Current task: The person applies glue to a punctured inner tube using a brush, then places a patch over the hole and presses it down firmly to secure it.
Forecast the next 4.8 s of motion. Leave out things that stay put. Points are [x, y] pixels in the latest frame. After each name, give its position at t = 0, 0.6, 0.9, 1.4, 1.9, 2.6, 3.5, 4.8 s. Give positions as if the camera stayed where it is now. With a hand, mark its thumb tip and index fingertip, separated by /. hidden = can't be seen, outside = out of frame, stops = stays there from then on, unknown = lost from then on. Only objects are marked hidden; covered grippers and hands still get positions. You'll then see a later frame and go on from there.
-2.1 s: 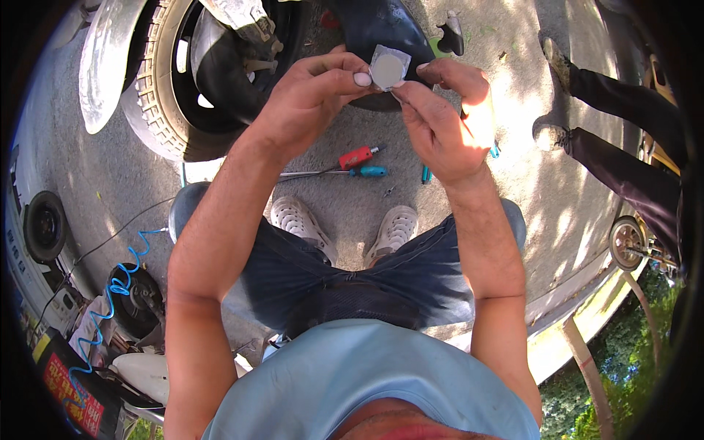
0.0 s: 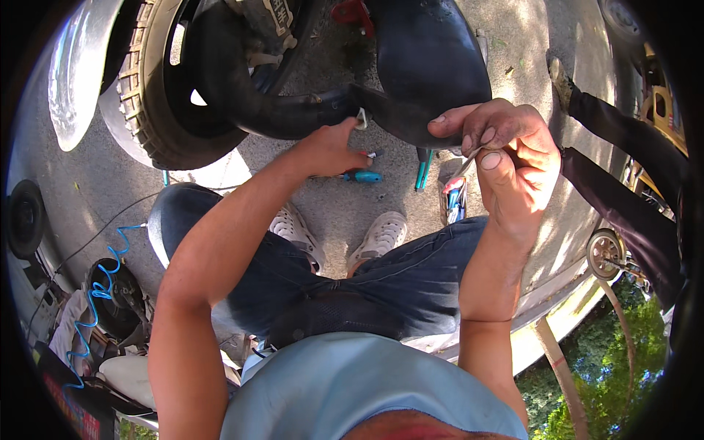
round tire patch on clear film: [466, 165] [405, 211] [363, 247] [371, 263] [387, 256] [365, 228] [403, 172] [420, 96]
black rubber inner tube: [429, 64] [403, 68] [376, 77] [369, 78] [367, 78] [375, 73] [413, 54] [385, 57]
silver foil patch backing: [362, 119] hidden hidden hidden hidden hidden hidden [357, 150]
left hand: [370, 155]/[357, 128] [360, 108]/[398, 76] [374, 163]/[388, 111] [378, 170]/[390, 120] [381, 153]/[385, 115] [389, 160]/[387, 108] [375, 63]/[388, 57] [345, 41]/[332, 24]
right hand: [483, 154]/[491, 140] [412, 206]/[419, 193] [382, 249]/[377, 235] [390, 263]/[384, 248] [402, 250]/[404, 238] [385, 228]/[381, 215] [416, 169]/[424, 159] [432, 89]/[431, 79]

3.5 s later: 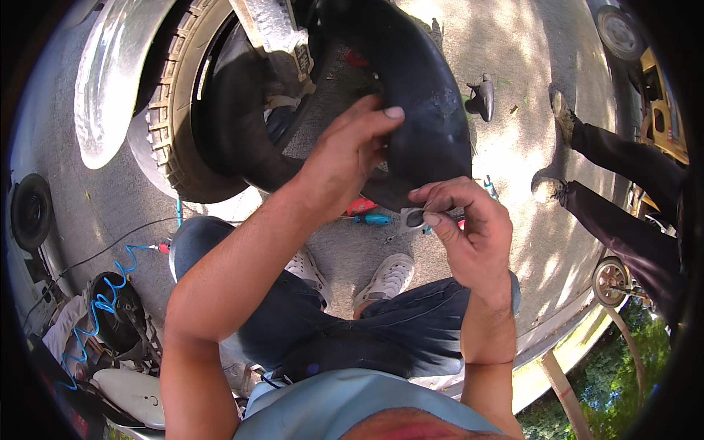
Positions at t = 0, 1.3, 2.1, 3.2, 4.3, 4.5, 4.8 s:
round tire patch on clear film: [414, 219] [431, 145] [396, 134] [430, 124] [381, 282] [386, 287] [404, 280]
black rubber inner tube: [426, 104] [400, 104] [402, 148] [380, 113] [438, 193] [453, 195] [451, 186]
left hand: [390, 114]/[402, 106] [360, 86]/[348, 68] [273, 127]/[220, 98] [281, 71]/[234, 40] [276, 69]/[264, 48] [351, 129]/[367, 147] [393, 119]/[426, 146]
right hand: [426, 216]/[434, 207] [442, 139]/[441, 128] [411, 130]/[409, 120] [448, 116]/[439, 107] [392, 280]/[398, 273] [393, 289]/[397, 281] [419, 281]/[414, 276]

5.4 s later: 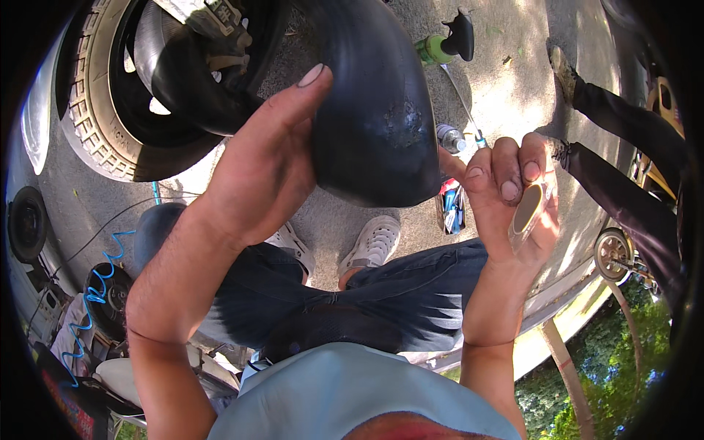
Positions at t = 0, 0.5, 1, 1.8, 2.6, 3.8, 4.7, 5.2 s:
round tire patch on clear film: [527, 210] [498, 173] [511, 176] [509, 176] [504, 178] [486, 178] [489, 197] [496, 191]
black rubber inner tube: [380, 119] [371, 123] [370, 133] [371, 133] [363, 141] [359, 142] [343, 145] [342, 142]
left hand: [290, 68]/[375, 83] [310, 97]/[362, 109] [295, 112]/[352, 128] [358, 233]/[370, 170] [349, 228]/[363, 189] [349, 225]/[364, 186] [334, 235]/[348, 185] [331, 239]/[350, 184]
right hand: [549, 199]/[531, 178] [512, 163]/[497, 144] [526, 170]/[509, 150] [522, 161]/[514, 144] [521, 166]/[505, 147] [502, 167]/[488, 149] [511, 181]/[496, 151] [516, 180]/[498, 171]

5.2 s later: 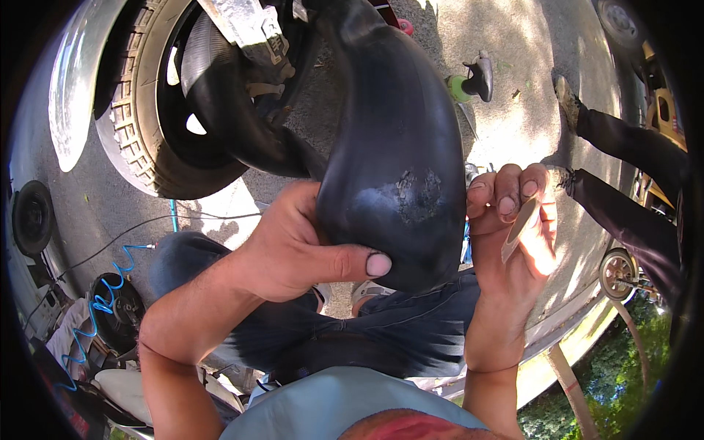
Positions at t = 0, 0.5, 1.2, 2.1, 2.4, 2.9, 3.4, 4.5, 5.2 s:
round tire patch on clear film: [521, 224] [470, 162] [517, 115] [355, 68] [363, 19] outside outside [445, 8] [417, 28]
black rubber inner tube: [398, 181] [400, 144] [377, 130] [286, 176] [286, 144] [300, 139] [320, 134] [345, 143] [332, 142]
left hand: [387, 266]/[401, 218] [388, 247]/[398, 167] [371, 208]/[373, 140] [336, 268]/[203, 196] [341, 214]/[207, 166] [317, 215]/[298, 151] [335, 218]/[309, 159] [378, 212]/[340, 156] [365, 216]/[331, 158]
right hand: [538, 215]/[522, 207] [486, 161]/[491, 155] [523, 114]/[513, 99] [405, 98]/[303, 44] [402, 28]/[322, 14] outside outside [483, 15]/outside [457, 24]/outside

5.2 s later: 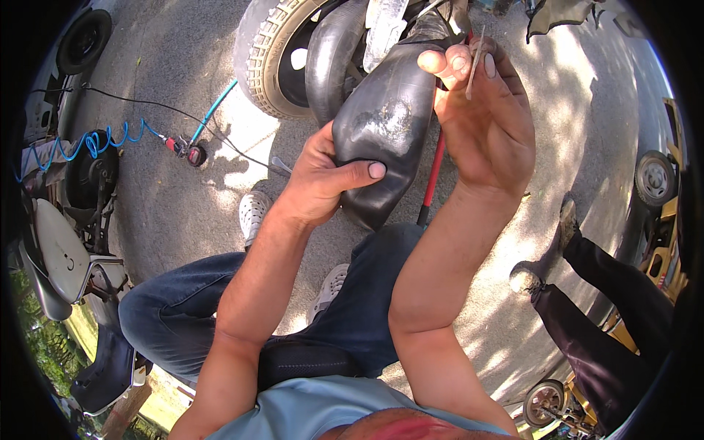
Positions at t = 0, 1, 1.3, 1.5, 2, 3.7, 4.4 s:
round tire patch on clear film: [475, 64] [454, 61] [466, 55] [464, 51] [460, 49] stops
black rubber inner tube: [387, 117] [397, 103] stops
left hand: [384, 169]/[383, 123] [308, 189]/[311, 150] [283, 297]/[289, 264] [297, 291]/[302, 257] [286, 286]/[292, 252] [285, 278]/[288, 249] [283, 278]/[288, 248]
right hand: [494, 71]/[476, 42] [479, 64]/[469, 42] [486, 59]/[477, 39] stops

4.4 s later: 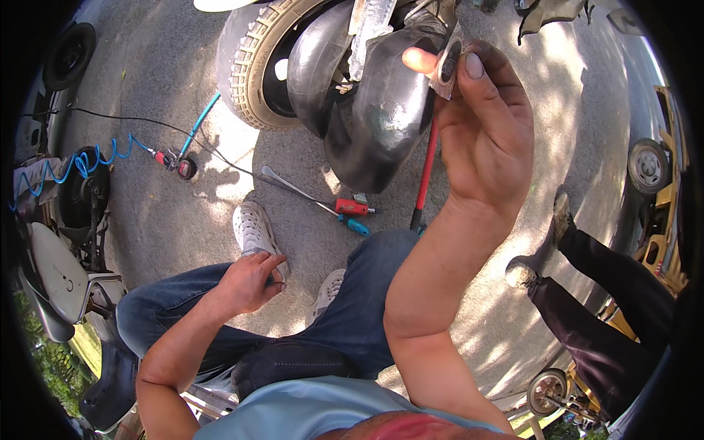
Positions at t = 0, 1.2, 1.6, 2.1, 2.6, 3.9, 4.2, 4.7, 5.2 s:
round tire patch on clear film: [449, 63] [448, 58] [454, 48] [477, 66] [590, 119] [428, 68] [431, 71] [429, 71] [436, 73]
black rubber inner tube: [385, 110] [393, 110] [379, 122] [391, 100] [404, 97] [371, 124] [374, 126] stops
left hand: [281, 289]/[284, 259] [388, 175]/[377, 111] [386, 178]/[377, 120] [376, 166]/[398, 107] [375, 157]/[412, 97] [346, 177]/[367, 132] [347, 179]/[372, 132] [346, 179]/[367, 137] [349, 182]/[372, 143]
right hand: [480, 67]/[468, 41] [466, 65]/[462, 44] [475, 53]/[467, 34] [506, 65]/[493, 47] [610, 125]/[602, 103] [450, 65]/[449, 52] [456, 66]/[449, 54] [457, 63]/[447, 51] [454, 67]/[443, 55]

